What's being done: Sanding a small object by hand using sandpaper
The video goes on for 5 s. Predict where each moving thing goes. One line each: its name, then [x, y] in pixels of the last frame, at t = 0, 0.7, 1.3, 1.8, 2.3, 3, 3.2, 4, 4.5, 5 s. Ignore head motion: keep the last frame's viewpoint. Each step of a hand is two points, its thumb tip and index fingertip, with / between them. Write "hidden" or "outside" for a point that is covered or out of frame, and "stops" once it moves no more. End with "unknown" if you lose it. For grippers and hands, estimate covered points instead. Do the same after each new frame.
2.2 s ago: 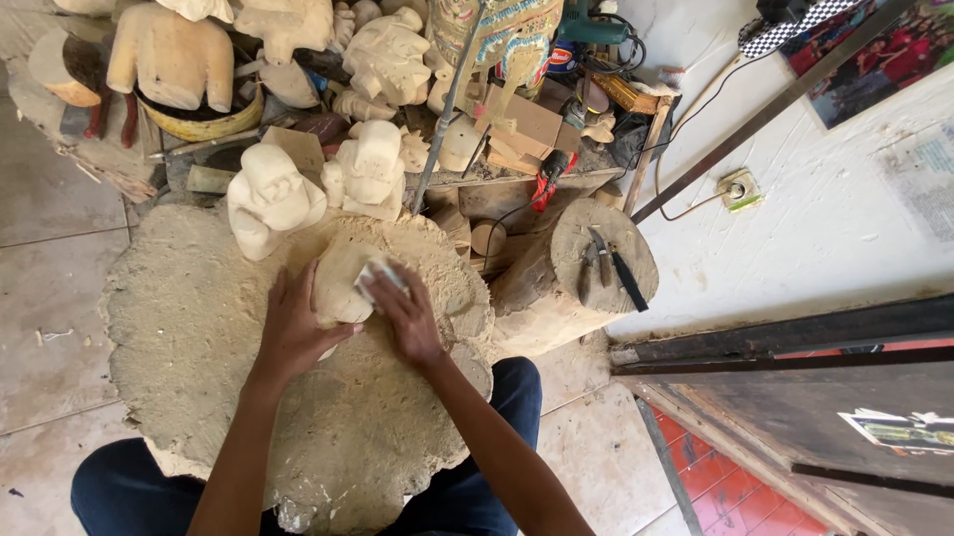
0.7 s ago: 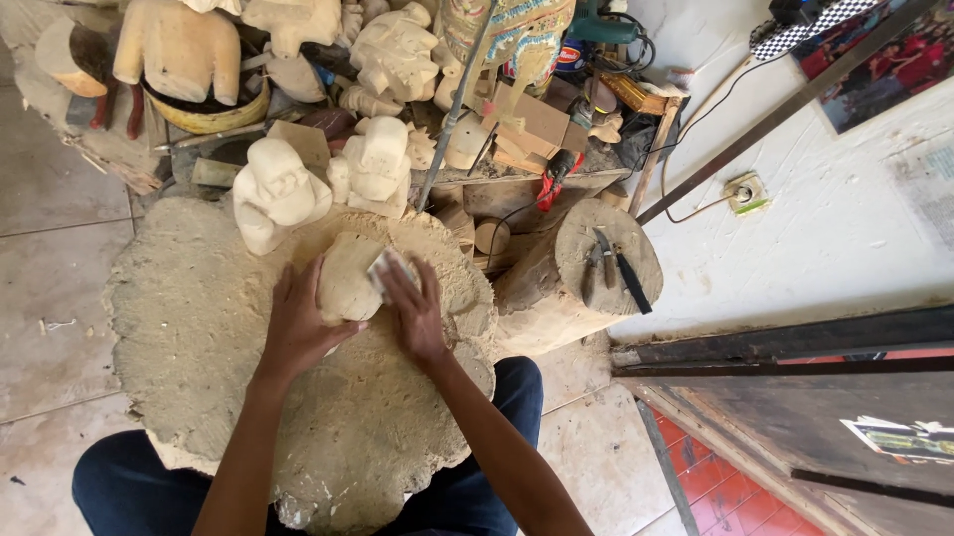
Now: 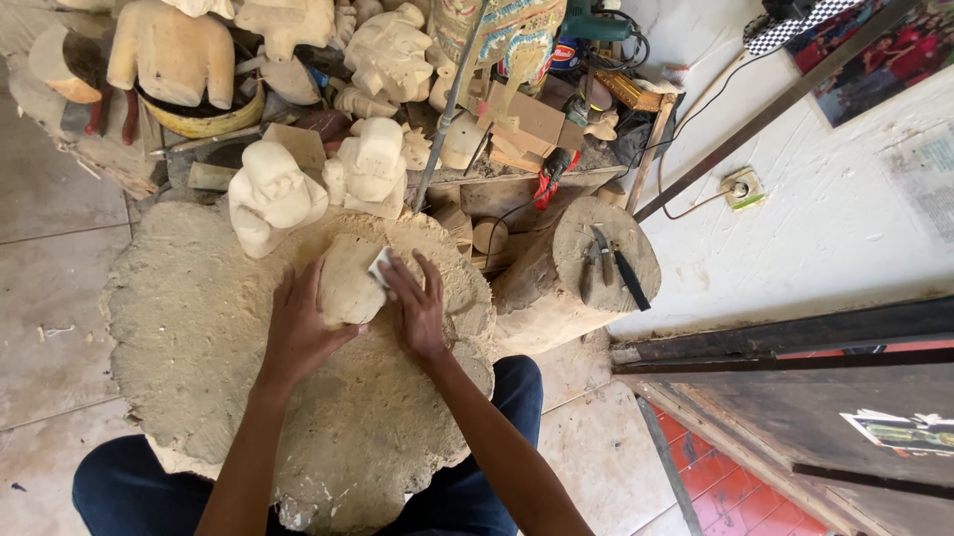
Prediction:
small pale wooden carving: [350, 281] [344, 271] [347, 273] [358, 264] [353, 265] [357, 262] [358, 261] [360, 268] stops
folded piece of sandpaper: [382, 268] [362, 283] [369, 276] [379, 276] [386, 267] [375, 277] [388, 271] [378, 279] [369, 264] [375, 267]
left hand: [366, 332]/[323, 256] [366, 318]/[317, 247] [360, 326]/[322, 256] [364, 327]/[339, 256] [366, 309]/[323, 248] [373, 311]/[310, 248] [372, 307]/[322, 244] [370, 313]/[346, 238] [368, 306]/[342, 239] [372, 304]/[342, 240]
right hand: [388, 291]/[378, 263] [366, 307]/[355, 283] [371, 299]/[358, 276] [380, 303]/[373, 274] [389, 292]/[385, 259] [376, 300]/[371, 271] [388, 296]/[383, 265] [383, 303]/[377, 281] [375, 282]/[365, 269] [384, 292]/[371, 278]

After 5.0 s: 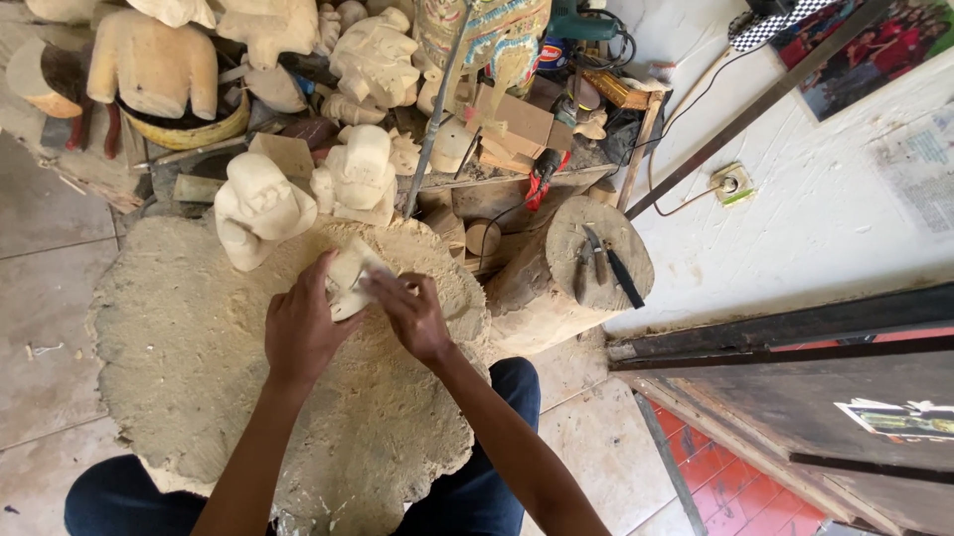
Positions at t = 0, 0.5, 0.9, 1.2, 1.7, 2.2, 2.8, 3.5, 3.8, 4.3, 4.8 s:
right hand: [377, 301]/[363, 286] [386, 293]/[373, 275] [377, 298]/[362, 282] [376, 293]/[361, 280] [359, 307]/[344, 294] [370, 310]/[354, 293] [360, 301]/[346, 287] [357, 301]/[340, 286] [358, 295]/[344, 284] [364, 296]/[349, 282] [377, 294]/[363, 279]

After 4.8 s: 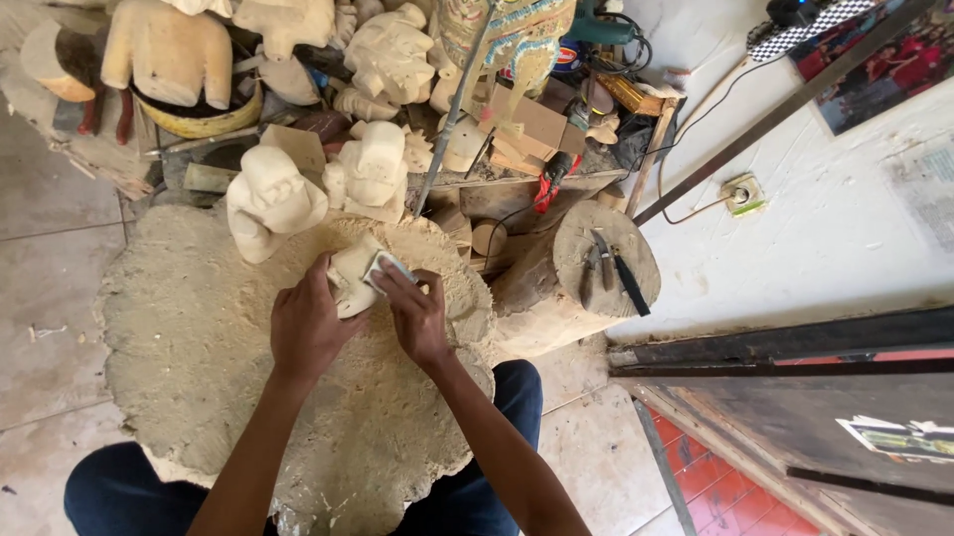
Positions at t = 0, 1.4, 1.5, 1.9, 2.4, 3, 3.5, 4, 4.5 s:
right hand: [387, 292]/[374, 277] [372, 282]/[357, 268] [360, 296]/[345, 282] [368, 289]/[353, 274] [362, 298]/[349, 284] [386, 292]/[371, 280] [390, 274]/[379, 259] [381, 286]/[369, 272] [369, 296]/[357, 282]

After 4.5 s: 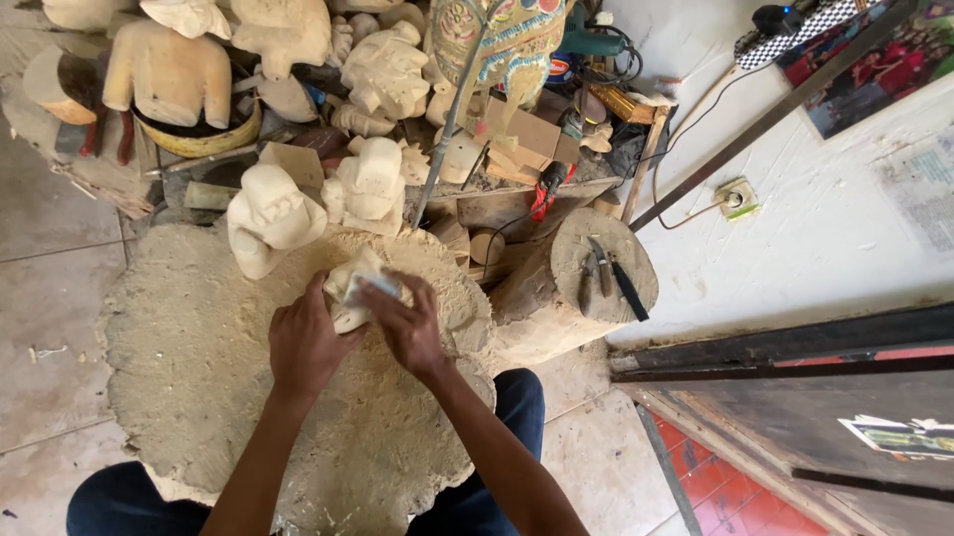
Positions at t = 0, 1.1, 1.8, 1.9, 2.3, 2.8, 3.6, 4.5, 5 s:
folded piece of sandpaper: [371, 284] [377, 275] [382, 285] [396, 275] [371, 295] [375, 286] [389, 267] [403, 246] [388, 252]
left hand: [366, 327]/[326, 275] [368, 330]/[325, 275] [369, 324]/[326, 274] [371, 325]/[327, 275] [367, 329]/[326, 276] [368, 324]/[324, 275] [367, 323]/[322, 275] [371, 323]/[316, 271] [325, 262]/[325, 243]
right hand: [367, 309]/[356, 295] [374, 294]/[363, 281] [374, 307]/[361, 294] [392, 292]/[380, 281] [367, 317]/[353, 306] [367, 311]/[354, 298] [389, 287]/[374, 276] [416, 263]/[400, 246] [395, 273]/[380, 253]

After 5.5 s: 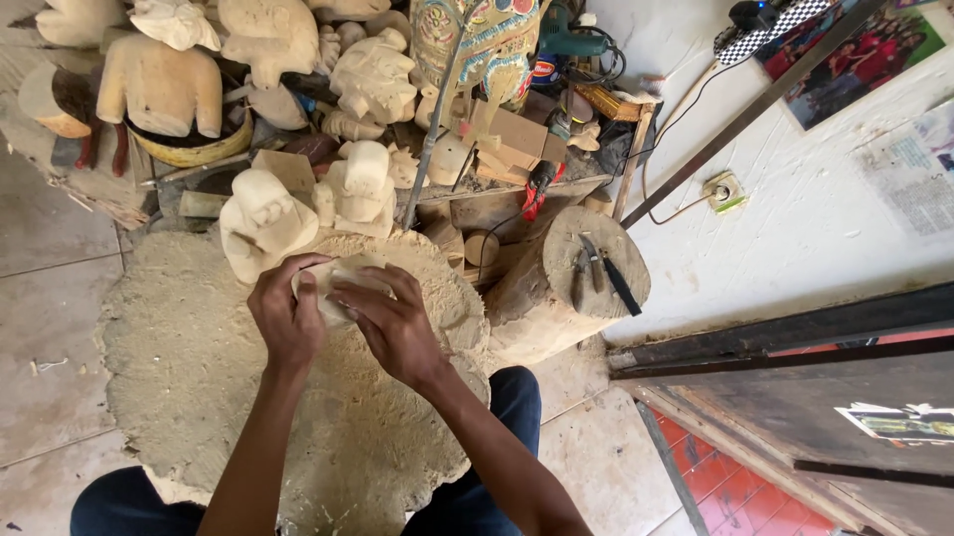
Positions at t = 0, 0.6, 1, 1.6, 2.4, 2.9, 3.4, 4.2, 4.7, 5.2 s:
folded piece of sandpaper: [346, 301] [348, 293] [370, 278] [371, 283] [361, 278] [349, 290] [362, 281] [374, 270] [351, 291] [352, 300]
left hand: [308, 274]/[331, 264] [298, 285]/[321, 269] [309, 290]/[329, 278] [316, 283]/[335, 270] [302, 283]/[323, 266] [310, 287]/[330, 271] [327, 285]/[342, 271] [319, 284]/[339, 271] stops
right hand: [350, 309]/[336, 295] [359, 321]/[338, 306] [387, 307]/[358, 296] [364, 319]/[365, 286] [372, 295]/[359, 281] [357, 313]/[342, 302] [368, 302]/[354, 290] [383, 291]/[370, 282] [359, 308]/[345, 302] [361, 323]/[349, 313]

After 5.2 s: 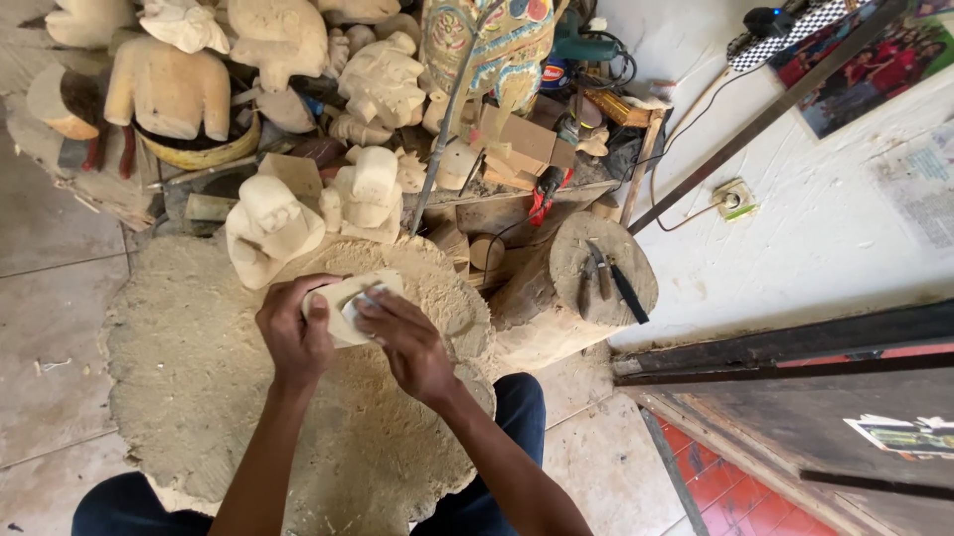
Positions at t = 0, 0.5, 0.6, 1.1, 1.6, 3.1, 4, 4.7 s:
folded piece of sandpaper: [359, 310] [370, 298] [372, 297] [355, 311] [366, 306] [376, 278] [350, 307] [376, 280]
right hand: [368, 333]/[356, 323] [373, 324]/[360, 318] [368, 319]/[355, 312] [365, 335]/[350, 328] [368, 328]/[357, 324] [382, 299]/[368, 293] [363, 324]/[347, 312] [389, 297]/[373, 288]

